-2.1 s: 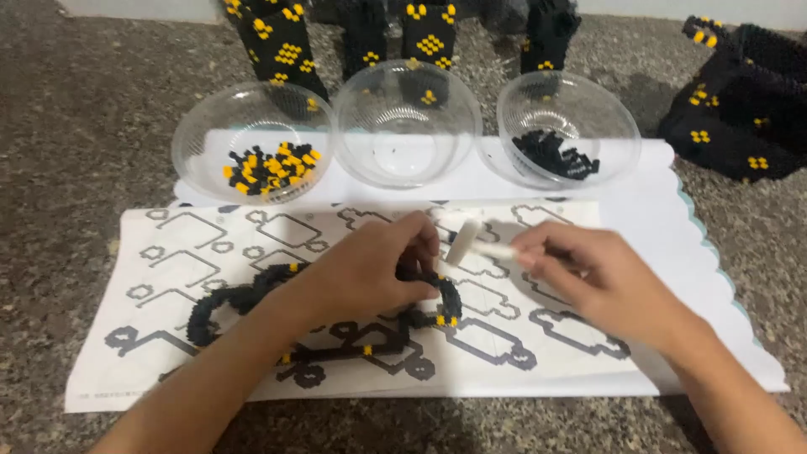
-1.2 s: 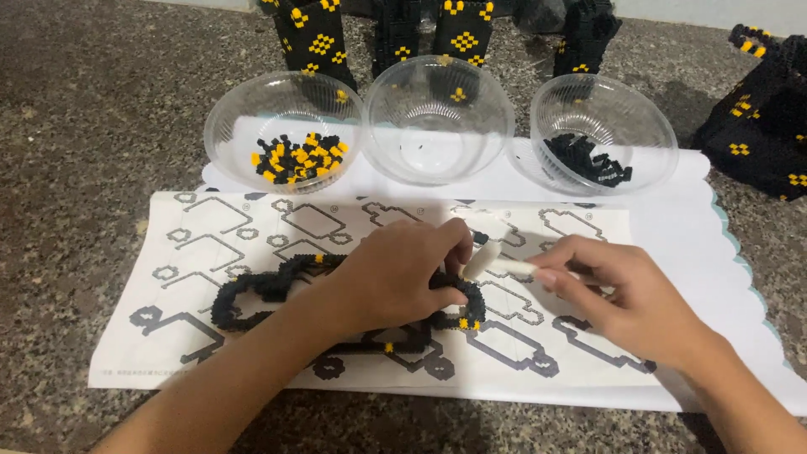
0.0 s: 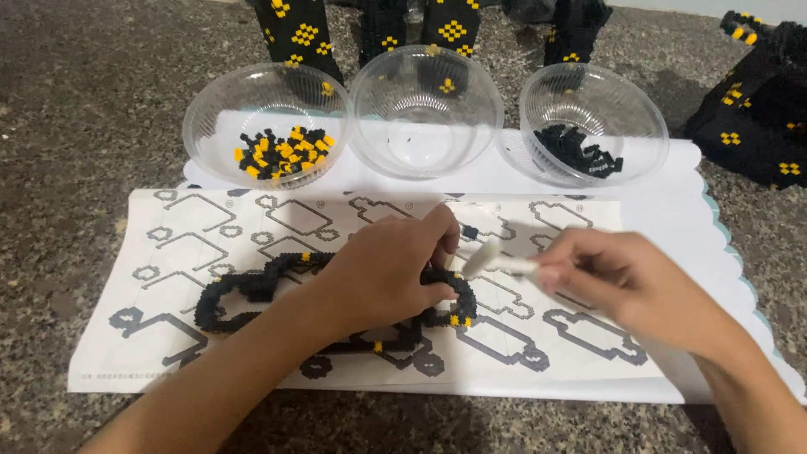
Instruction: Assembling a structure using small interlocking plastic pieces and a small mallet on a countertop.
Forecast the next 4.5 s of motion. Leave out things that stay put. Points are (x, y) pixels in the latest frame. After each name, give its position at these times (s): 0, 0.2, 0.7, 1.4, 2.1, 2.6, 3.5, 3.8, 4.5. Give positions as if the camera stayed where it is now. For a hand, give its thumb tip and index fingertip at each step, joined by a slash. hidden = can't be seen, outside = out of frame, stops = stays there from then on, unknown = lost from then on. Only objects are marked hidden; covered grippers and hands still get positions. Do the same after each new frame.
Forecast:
small white mallet: (513, 265) (509, 276) (521, 257) (668, 134) (681, 133) (702, 130) stops
left hand: (448, 298)/(443, 257) (448, 298)/(443, 255) (450, 299)/(445, 258) (468, 289)/(480, 283) (460, 288)/(481, 284) (445, 295)/(475, 276) (445, 296)/(466, 256) (445, 294)/(475, 250) (444, 273)/(492, 240)
right hand: (545, 275)/(537, 292) (536, 285)/(535, 303) (551, 277)/(541, 278) (681, 151)/(655, 157) (695, 148)/(669, 154) (706, 148)/(682, 158) (696, 155)/(684, 151) stops

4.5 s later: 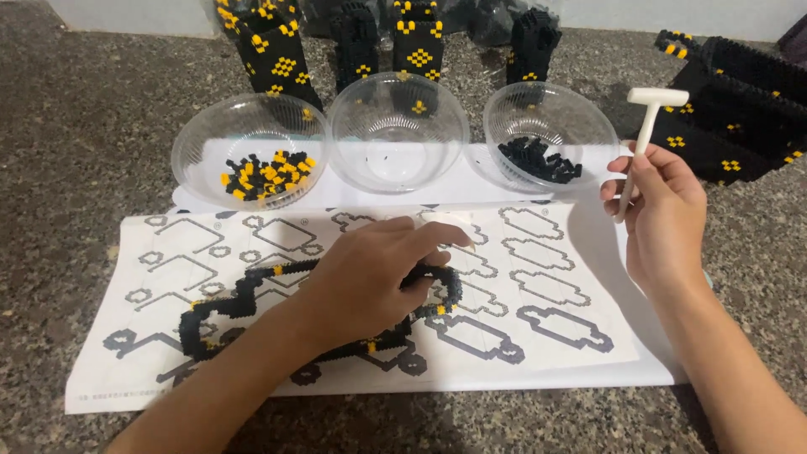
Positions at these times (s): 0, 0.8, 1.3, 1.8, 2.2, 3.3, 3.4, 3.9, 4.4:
small white mallet: (644, 134) (646, 136) (647, 136) (643, 138) (609, 83) (512, 197) (511, 199) (475, 236) (480, 229)
long thin black brick: hidden hidden hidden hidden hidden hidden hidden (426, 243) (409, 221)
left hand: (421, 278)/(461, 244) (422, 278)/(454, 247) (425, 284)/(451, 243) (426, 291)/(454, 253) (424, 287)/(450, 252) (454, 283)/(455, 263) (455, 285)/(452, 258) (425, 251)/(433, 233) (401, 232)/(416, 219)
right hand: (639, 156)/(631, 154) (644, 149)/(634, 161) (647, 151)/(631, 158) (647, 150)/(625, 156) (552, 152)/(579, 144) (467, 267)/(524, 244) (464, 264)/(520, 246) (454, 331)/(449, 278) (457, 311)/(485, 278)

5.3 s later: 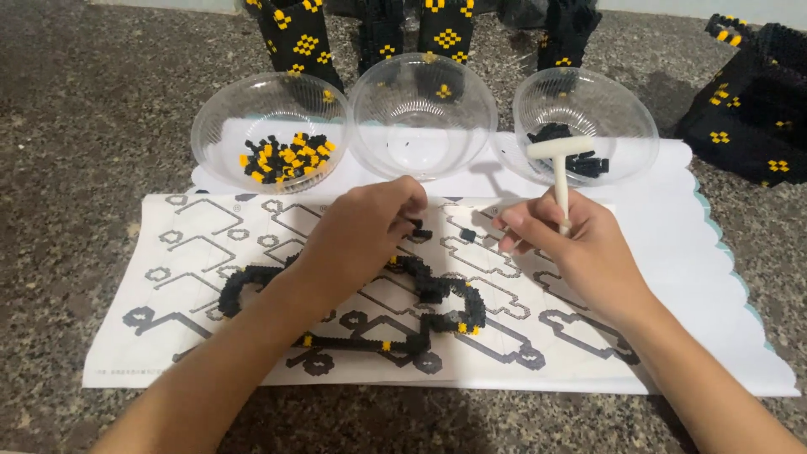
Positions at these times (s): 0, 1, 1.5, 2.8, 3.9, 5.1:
small white mallet: (561, 180) (534, 222) (557, 214) (533, 263) (532, 274) (533, 275)
black and yellow brick frame: (352, 304) (355, 296) (359, 295) (342, 322) (339, 331) (338, 332)
left hand: (403, 223)/(416, 215) (464, 282)/(483, 272) (482, 245)/(491, 253) (493, 335)/(481, 313) stops
right hand: (514, 215)/(559, 233) (496, 273)/(531, 275) (509, 271)/(557, 264) (497, 331)/(520, 324) (501, 346)/(555, 317) (497, 344)/(554, 319)

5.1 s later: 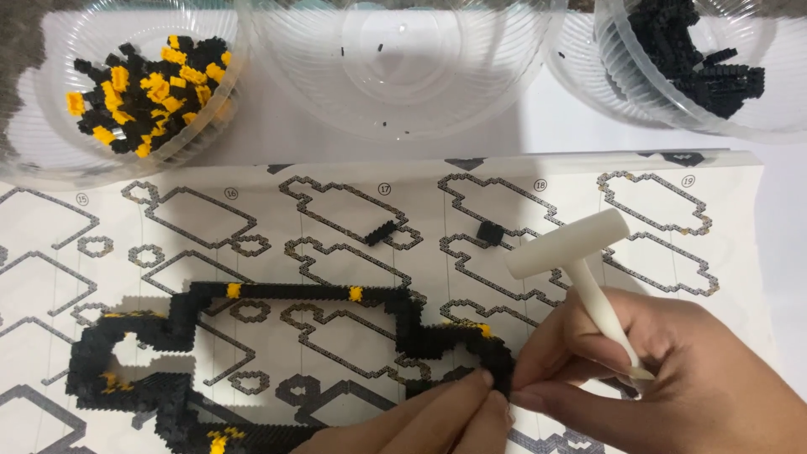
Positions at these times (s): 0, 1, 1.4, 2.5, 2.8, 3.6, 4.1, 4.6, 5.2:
small white mallet: (593, 293) (585, 286) (584, 285) (579, 285) (571, 286) (586, 352) (610, 358) (570, 357) (613, 344)
black and yellow brick frame: (293, 368) (291, 366) (292, 366) (282, 380) (270, 393) (261, 355) (265, 350) stops
left hand: (527, 443)/(502, 403) (500, 440)/outside (506, 417)/(497, 387) outside (520, 453)/(506, 435) (458, 444)/(467, 325) (460, 437)/(463, 316) (455, 435)/(458, 324) (456, 440)/(461, 317)
right hand: (525, 397)/(627, 381) (524, 398)/(623, 377) (526, 397)/(622, 375) (523, 377)/(565, 391) (519, 393)/(608, 395) (614, 398)/(580, 364) (619, 403)/(627, 357) (602, 413)/(576, 386) (623, 396)/(640, 345)

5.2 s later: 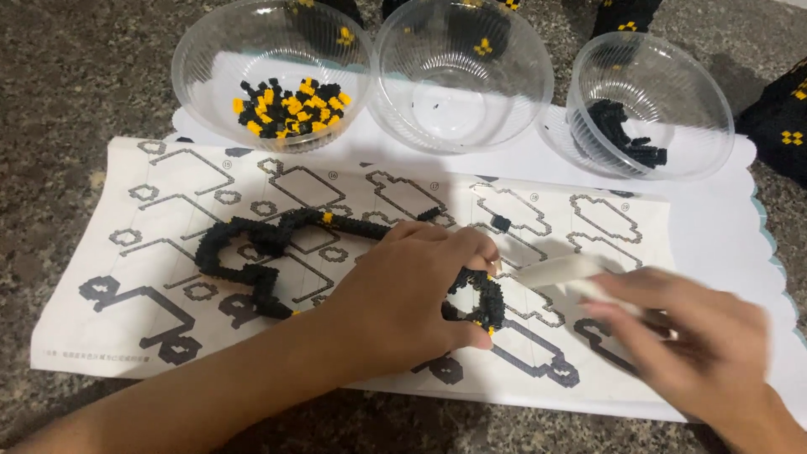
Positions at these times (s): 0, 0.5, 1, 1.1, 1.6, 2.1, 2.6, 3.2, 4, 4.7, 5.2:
small white mallet: (585, 286) (598, 295) (569, 304) (552, 313) (568, 300) (603, 298) (664, 216) outside (746, 155) (735, 158) (731, 158)
black and yellow brick frame: (351, 276) (349, 277) (347, 276) (348, 276) (347, 278) (348, 277) (349, 277) (364, 288) (371, 301) (370, 302) (364, 302)
left hand: (484, 346)/(489, 267) (483, 347)/(488, 265) (481, 345)/(483, 272) (482, 347)/(483, 277) (481, 345)/(484, 269) (484, 344)/(489, 268) (487, 342)/(492, 269) (507, 318)/(522, 311) (506, 311)/(527, 298) (499, 297)/(552, 291) (497, 306)/(527, 284)
right hand: (593, 321)/(601, 285) (599, 323)/(615, 296) (590, 343)/(575, 311) (575, 345)/(557, 319) (581, 337)/(576, 307) (612, 331)/(617, 295) (680, 242)/(673, 258) outside (751, 169)/(721, 169) (743, 172)/(714, 171) (741, 169)/(709, 172)

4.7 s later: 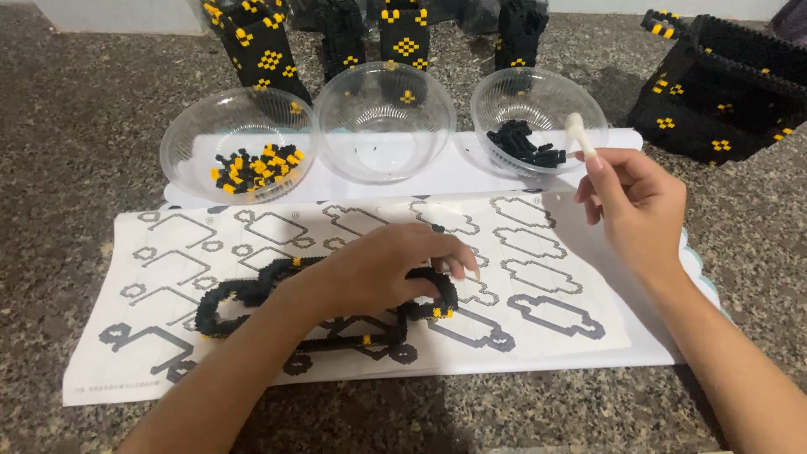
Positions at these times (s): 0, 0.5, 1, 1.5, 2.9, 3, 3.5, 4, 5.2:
small white mallet: (586, 148) (585, 149) (587, 146) (585, 148) (602, 148) (608, 149) (605, 151) (610, 151) (548, 192)
small square black brick: (438, 228) hidden hidden hidden hidden hidden hidden hidden (469, 220)
left hand: (432, 284)/(469, 271) (431, 292)/(451, 270) (425, 285)/(451, 255) (420, 287)/(462, 258) (409, 283)/(451, 257) (411, 286)/(451, 258) (418, 288)/(450, 257) (426, 267)/(435, 252) (457, 225)/(473, 215)
right hand: (592, 157)/(578, 160) (591, 155)/(576, 161) (592, 155)/(579, 162) (587, 154)/(577, 162) (608, 148)/(584, 147) (619, 143)/(588, 146) (612, 144)/(592, 149) (607, 149)/(587, 149) (500, 237)/(534, 228)

